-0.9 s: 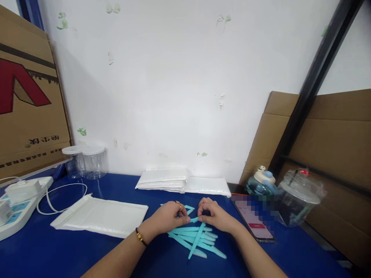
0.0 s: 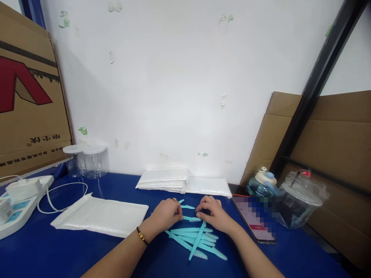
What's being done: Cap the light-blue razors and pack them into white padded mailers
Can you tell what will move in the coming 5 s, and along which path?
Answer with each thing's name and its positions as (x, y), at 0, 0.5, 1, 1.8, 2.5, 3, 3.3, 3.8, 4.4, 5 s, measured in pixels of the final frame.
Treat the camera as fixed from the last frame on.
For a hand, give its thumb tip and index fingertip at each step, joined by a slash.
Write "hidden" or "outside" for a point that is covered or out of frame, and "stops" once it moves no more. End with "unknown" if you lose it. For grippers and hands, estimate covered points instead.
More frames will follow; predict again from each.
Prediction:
left hand: (181, 217)/(180, 218) (174, 206)/(173, 207) (191, 221)/(188, 219) (184, 221)/(182, 218) (175, 209)/(175, 207) (182, 221)/(183, 224) (167, 205)/(167, 207) (186, 231)/(185, 225) (171, 209)/(170, 208) (186, 233)/(184, 231)
right hand: (198, 213)/(197, 213) (208, 206)/(208, 208) (204, 224)/(204, 222) (206, 234)/(206, 228) (210, 225)/(211, 222) (206, 225)/(208, 225) (211, 212)/(213, 212) (207, 235)/(206, 231) (211, 211)/(211, 210) (204, 234)/(203, 232)

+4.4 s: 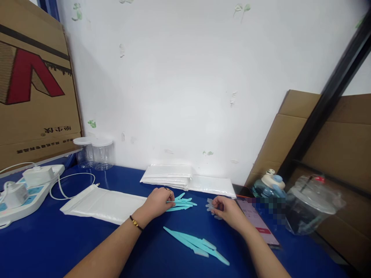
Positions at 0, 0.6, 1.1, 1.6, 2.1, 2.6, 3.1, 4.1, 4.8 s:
light-blue razor: (187, 243) (187, 243) (187, 243) (187, 243) (187, 243) (181, 249) (186, 227) (185, 217) (189, 223)
clear razor cap: hidden hidden (201, 253) (201, 253) (201, 253) (201, 249) (201, 229) (218, 218) (204, 225)
left hand: (174, 205)/(174, 204) (189, 230)/(187, 227) (171, 200)/(170, 201) (190, 230)/(189, 223) (173, 201)/(173, 204) (185, 253)/(185, 242) (185, 225)/(186, 229) (185, 214)/(185, 219) (189, 222)/(191, 227)
right hand: (214, 210)/(214, 209) (207, 232)/(205, 230) (216, 208)/(217, 207) (212, 238)/(210, 236) (213, 208)/(215, 209) (201, 258)/(201, 246) (204, 231)/(203, 233) (223, 222)/(221, 221) (206, 228)/(206, 227)

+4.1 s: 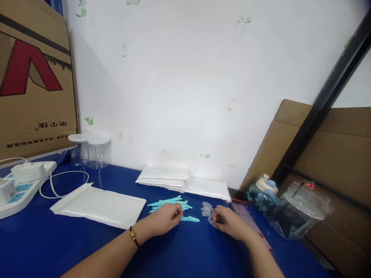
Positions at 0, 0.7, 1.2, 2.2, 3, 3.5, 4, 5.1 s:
light-blue razor: (181, 219) (184, 226) (186, 232) stops
light-blue razor: hidden hidden hidden (182, 214) (184, 222) (182, 226) stops
light-blue razor: hidden hidden hidden hidden hidden (175, 211) (177, 211) (181, 217)
clear razor cap: (212, 221) (199, 227) (200, 237) stops
clear razor cap: hidden hidden hidden (204, 217) (200, 224) (196, 227) stops
left hand: (181, 216)/(180, 221) (184, 225)/(186, 229) (171, 210)/(171, 207) (180, 210)/(178, 217) (182, 217)/(182, 223) (174, 214)/(177, 212) (178, 213)/(177, 214) (183, 219)/(182, 219)
right hand: (218, 226)/(216, 224) (200, 230)/(201, 230) (220, 218)/(216, 217) (211, 224)/(208, 224) (202, 225)/(200, 227) (213, 219)/(210, 218) (208, 226)/(207, 223) (201, 223)/(203, 223)

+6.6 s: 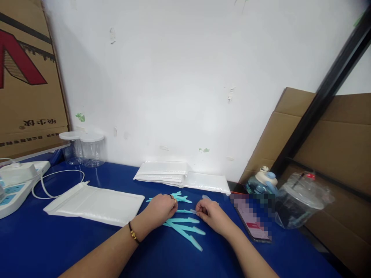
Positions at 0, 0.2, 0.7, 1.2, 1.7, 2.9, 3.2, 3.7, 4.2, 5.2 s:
light-blue razor: (176, 211) (179, 214) (180, 217) (180, 217) (180, 217) (180, 217) (180, 217) (180, 217) (180, 217) hidden
light-blue razor: hidden hidden hidden (170, 200) (177, 200) (181, 213) (181, 213) (181, 213) (181, 213) hidden
light-blue razor: hidden hidden hidden hidden hidden hidden (171, 200) (173, 200) (175, 202) (180, 213)
clear razor cap: hidden hidden hidden hidden (200, 201) (194, 217) (194, 217) (194, 217) (194, 217) hidden
clear razor cap: hidden hidden hidden hidden hidden hidden (197, 207) (203, 201) (196, 200) (194, 217)
left hand: (175, 208)/(173, 212) (178, 211)/(177, 216) (165, 199)/(165, 197) (169, 196)/(169, 196) (173, 200)/(174, 200) (171, 204)/(172, 203) (169, 202)/(170, 201) (174, 202)/(174, 202) (178, 204)/(177, 203) (180, 220)/(182, 214)
right hand: (200, 214)/(198, 214) (197, 217)/(195, 218) (217, 203)/(214, 202) (211, 207)/(211, 207) (204, 203)/(204, 205) (204, 204)/(203, 205) (199, 207)/(199, 208) (204, 198)/(205, 198) (199, 198)/(200, 202) (212, 195)/(211, 198)

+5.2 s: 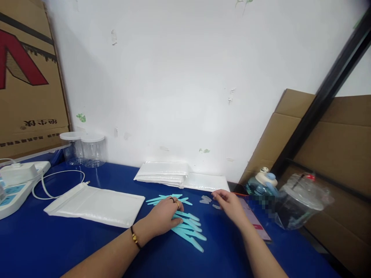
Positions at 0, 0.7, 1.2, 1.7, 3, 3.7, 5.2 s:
light-blue razor: (188, 238) (184, 256) stops
light-blue razor: (181, 214) (186, 229) (186, 229) (186, 229) hidden hidden hidden
light-blue razor: hidden (175, 201) (178, 204) (181, 205) (183, 225) stops
light-blue razor: hidden hidden hidden hidden (175, 204) (182, 204) (183, 216)
light-blue razor: hidden hidden hidden hidden hidden (153, 204) (168, 199)
clear razor cap: hidden (208, 205) (198, 206) (197, 207) (198, 227) stops
clear razor cap: hidden hidden hidden hidden (195, 208) (198, 208) (198, 218)
left hand: (181, 221)/(183, 215) (170, 202)/(170, 203) (175, 200)/(173, 204) (177, 201)/(175, 206) (178, 205)/(178, 206) (183, 205)/(183, 204) (163, 200)/(169, 200)
right hand: (212, 195)/(211, 199) (210, 209)/(210, 208) (202, 207)/(201, 209) (201, 210)/(198, 210) (199, 208)/(200, 212) (201, 208)/(202, 211) (200, 208)/(199, 208)

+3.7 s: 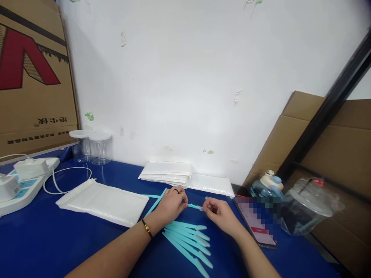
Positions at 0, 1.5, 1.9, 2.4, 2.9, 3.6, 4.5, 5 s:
light-blue razor: (185, 204) (187, 216) (187, 216) (187, 216) (187, 216) (187, 216) hidden hidden
light-blue razor: (157, 202) (172, 199) (179, 204) (179, 215) (179, 215) (179, 215) hidden hidden
light-blue razor: (159, 197) hidden hidden (162, 196) (163, 197) (180, 202) (186, 211) hidden
clear razor cap: (201, 208) (201, 219) (201, 219) (201, 219) (201, 219) (201, 219) hidden hidden
clear razor cap: hidden (200, 206) (196, 205) (195, 214) (194, 223) (194, 223) hidden hidden
clear razor cap: hidden hidden hidden (212, 199) (207, 199) (200, 199) (198, 213) hidden
left hand: (186, 205)/(186, 204) (167, 200)/(172, 200) (173, 203)/(178, 205) (167, 199)/(172, 197) (162, 195)/(163, 198) (183, 205)/(184, 212) (182, 252)/(190, 207) (186, 238)/(187, 222)
right hand: (205, 209)/(205, 212) (203, 209)/(202, 208) (198, 207)/(197, 206) (215, 200)/(209, 198) (217, 206)/(213, 206) (207, 201)/(203, 198) (202, 214)/(199, 216) (194, 237)/(188, 221)

